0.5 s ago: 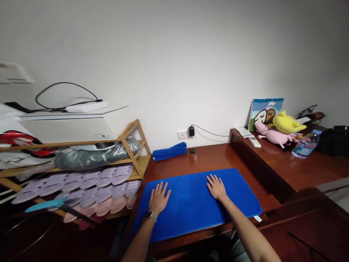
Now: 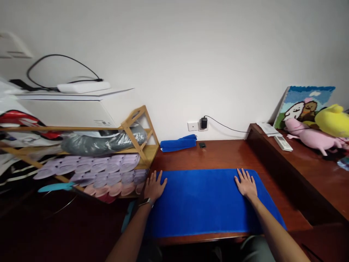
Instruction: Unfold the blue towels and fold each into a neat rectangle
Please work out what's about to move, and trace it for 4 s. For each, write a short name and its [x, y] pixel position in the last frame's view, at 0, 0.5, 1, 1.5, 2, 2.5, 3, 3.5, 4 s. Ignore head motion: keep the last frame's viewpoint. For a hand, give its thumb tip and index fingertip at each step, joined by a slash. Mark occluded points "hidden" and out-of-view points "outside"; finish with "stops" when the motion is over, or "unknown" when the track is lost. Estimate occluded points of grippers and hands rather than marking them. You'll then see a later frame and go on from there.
left hand: [165, 179]/[160, 171] [165, 179]/[159, 171] [162, 181]/[157, 173] [163, 181]/[159, 173] [163, 181]/[159, 172] [162, 181]/[158, 172] [161, 181]/[158, 172] [161, 181]/[158, 172] [194, 179]/[195, 170]
right hand: [235, 177]/[237, 169] [250, 180]/[254, 173] [249, 179]/[253, 172] [250, 180]/[253, 173] [249, 180]/[253, 173] [249, 180]/[252, 173] [249, 180]/[252, 172] [249, 180]/[252, 172] [209, 178]/[208, 169]

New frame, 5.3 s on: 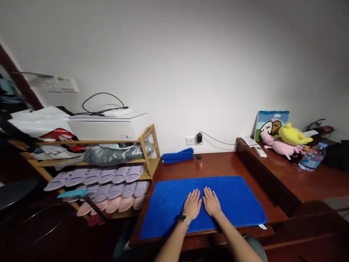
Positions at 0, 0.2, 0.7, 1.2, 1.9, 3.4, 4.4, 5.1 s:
left hand: [199, 199]/[200, 190] [177, 200]/[176, 191] [163, 206]/[163, 197] [186, 219]/[184, 206] [161, 222]/[158, 213] [175, 210]/[174, 199] [170, 209]/[167, 199] [178, 188]/[176, 181]
right hand: [204, 197]/[204, 188] [230, 197]/[231, 190] [242, 200]/[243, 193] [220, 213]/[220, 202] [247, 210]/[247, 202] [221, 205]/[221, 195] [218, 202]/[218, 194] [212, 186]/[213, 179]

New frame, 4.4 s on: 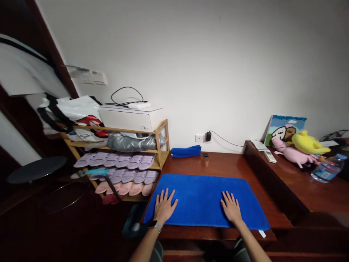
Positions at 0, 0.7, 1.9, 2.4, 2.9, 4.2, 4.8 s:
left hand: [176, 198]/[174, 189] [185, 181]/[183, 174] [170, 184]/[169, 177] [179, 185]/[178, 177] [179, 189]/[177, 182] [173, 180]/[170, 173] [201, 197]/[203, 188]
right hand: [222, 199]/[222, 191] [216, 183]/[218, 177] unknown

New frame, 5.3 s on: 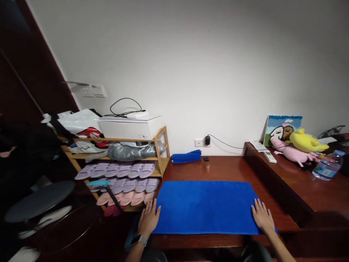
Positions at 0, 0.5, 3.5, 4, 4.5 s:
blue towel: [207, 205] [207, 205] [207, 205] [207, 205] [188, 213]
left hand: [158, 208]/[155, 200] [157, 215]/[155, 205] unknown

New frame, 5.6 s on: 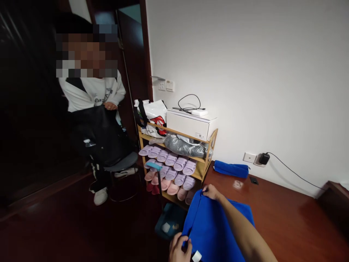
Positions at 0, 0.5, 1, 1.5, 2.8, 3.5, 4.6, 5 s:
blue towel: [218, 231] [220, 228] [267, 245] outside [288, 243] [266, 240] stops
left hand: [189, 237]/[189, 240] [193, 226]/[193, 227] [223, 198]/[220, 193] [246, 208]/[234, 197] [251, 177]/[252, 177] [248, 238]/[245, 223] [252, 240]/[251, 223] [239, 235]/[236, 219]
right hand: [203, 194]/[203, 194] [230, 193]/[230, 192] [324, 220]/[308, 211] outside [324, 204]/[313, 199] [278, 249]/[274, 233] [264, 245]/[263, 231] [283, 258]/[286, 247]

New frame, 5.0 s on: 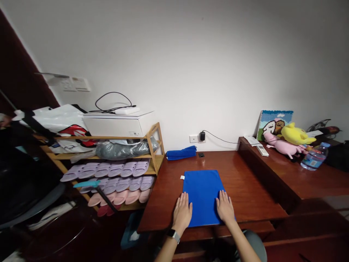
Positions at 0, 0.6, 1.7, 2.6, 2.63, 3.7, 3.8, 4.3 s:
left hand: [189, 202]/[188, 192] [190, 193]/[188, 185] [196, 181]/[197, 174] [189, 177]/[188, 170] [189, 177]/[188, 171] [193, 179]/[190, 172] [191, 178]/[189, 172] [199, 187]/[199, 178]
right hand: [217, 199]/[220, 191] [215, 189]/[218, 182] [206, 178]/[206, 172] [212, 175]/[214, 170] [212, 175]/[214, 170] [204, 177]/[206, 171] [210, 176]/[212, 171] [209, 187]/[210, 180]

